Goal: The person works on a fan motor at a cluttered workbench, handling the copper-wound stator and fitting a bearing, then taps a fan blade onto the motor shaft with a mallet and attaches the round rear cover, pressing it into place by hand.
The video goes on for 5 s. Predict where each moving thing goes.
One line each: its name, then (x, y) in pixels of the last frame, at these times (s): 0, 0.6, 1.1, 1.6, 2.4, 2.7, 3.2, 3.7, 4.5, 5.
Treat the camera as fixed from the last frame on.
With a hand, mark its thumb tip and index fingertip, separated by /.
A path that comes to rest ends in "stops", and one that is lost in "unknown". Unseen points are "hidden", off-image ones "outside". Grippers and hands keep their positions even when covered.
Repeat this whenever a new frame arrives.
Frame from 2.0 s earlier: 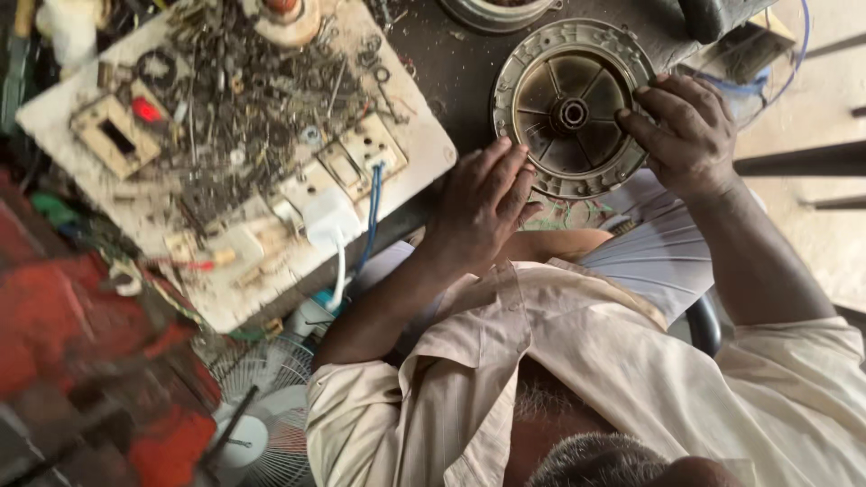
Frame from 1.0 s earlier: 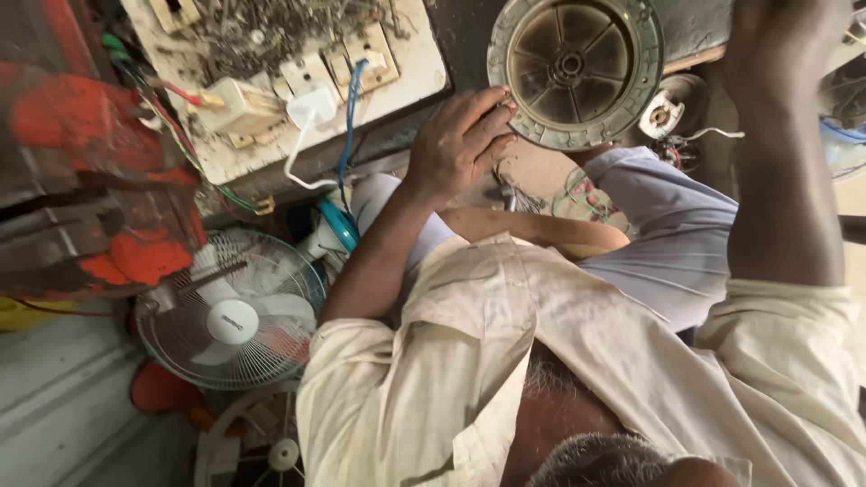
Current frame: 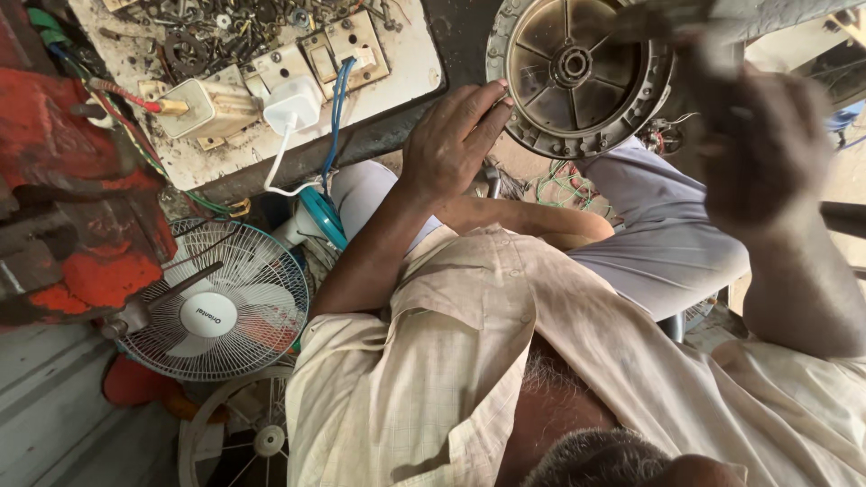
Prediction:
dark-handled hammer: (706, 61) (725, 81) (810, 109) (809, 90) (652, 90) (736, 80) (679, 85) (666, 80) (825, 79) (785, 82)
right hand: (691, 129)/(723, 85) (703, 142)/(719, 96) (696, 146)/(729, 95) (724, 161)/(781, 103) (666, 147)/(680, 97) (714, 153)/(749, 107) (696, 152)/(728, 99) (686, 133)/(710, 77) (681, 137)/(703, 75) (698, 152)/(753, 82)

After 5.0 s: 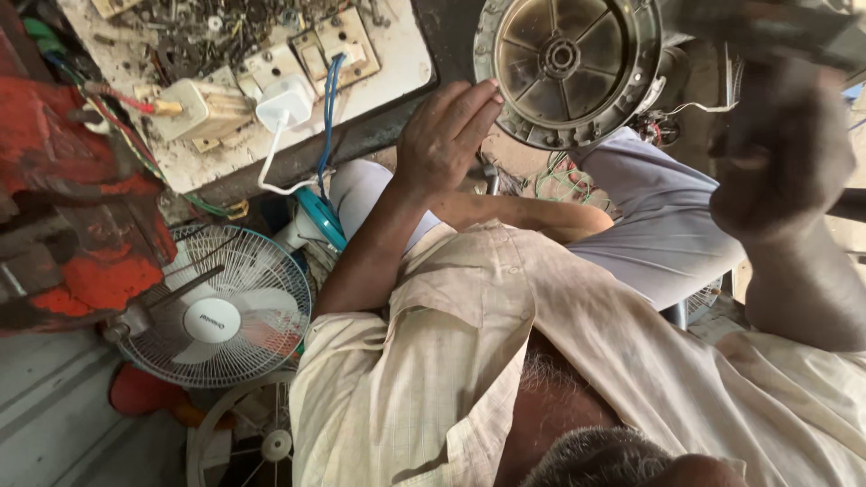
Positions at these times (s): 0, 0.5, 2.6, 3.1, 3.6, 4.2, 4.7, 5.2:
round metal motor cover: (564, 57) (563, 61) (542, 56) (547, 61) (554, 52) (616, 89) (706, 128) (700, 129)
dark-handled hammer: (778, 61) (702, 59) hidden outside stops
left hand: (487, 119)/(496, 99) (485, 117)/(493, 99) (469, 100)/(473, 93) (473, 103)/(477, 98) (477, 100)/(479, 88) (497, 82)/(487, 33) unknown
right hand: (694, 137)/(746, 64) (689, 123)/(721, 69) unknown

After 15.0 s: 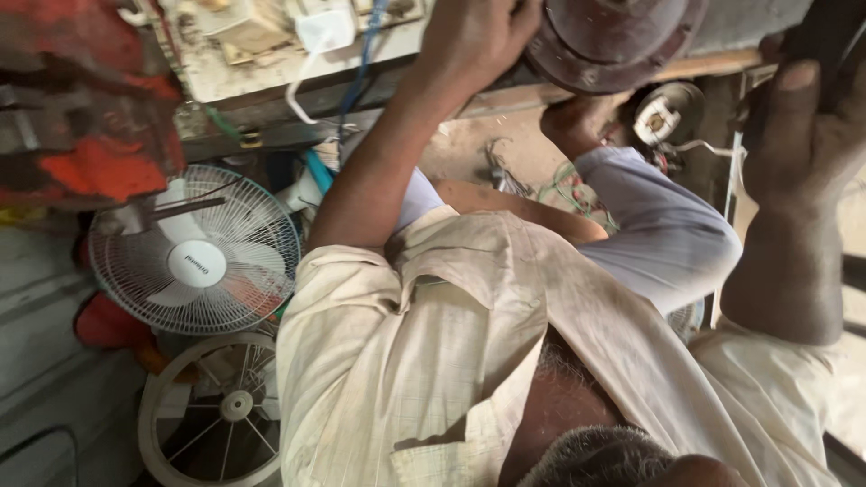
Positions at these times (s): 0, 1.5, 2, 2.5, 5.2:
round metal motor cover: (616, 47) (680, 29) (689, 27) hidden hidden
dark-handled hammer: (823, 41) outside outside outside hidden
motor housing with copper-wound stator: hidden outside (665, 4) outside hidden
left hand: outside/(525, 1) (565, 94)/(551, 70) (567, 92)/(552, 67) (571, 91)/(555, 51) unknown
right hand: (767, 75)/(810, 11) outside unknown

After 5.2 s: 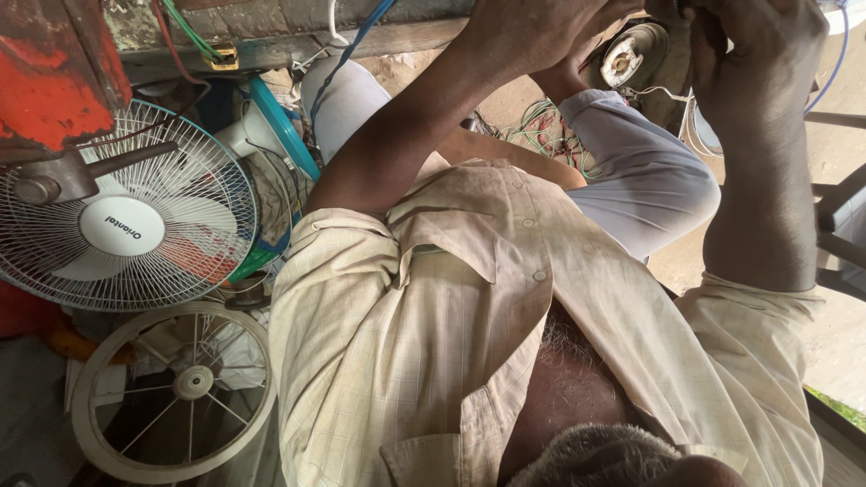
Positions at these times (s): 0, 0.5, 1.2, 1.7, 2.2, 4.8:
right hand: (715, 32)/(716, 29) (688, 22)/(693, 22) (666, 9)/(685, 12) (662, 15)/(673, 12) (667, 17)/outside outside

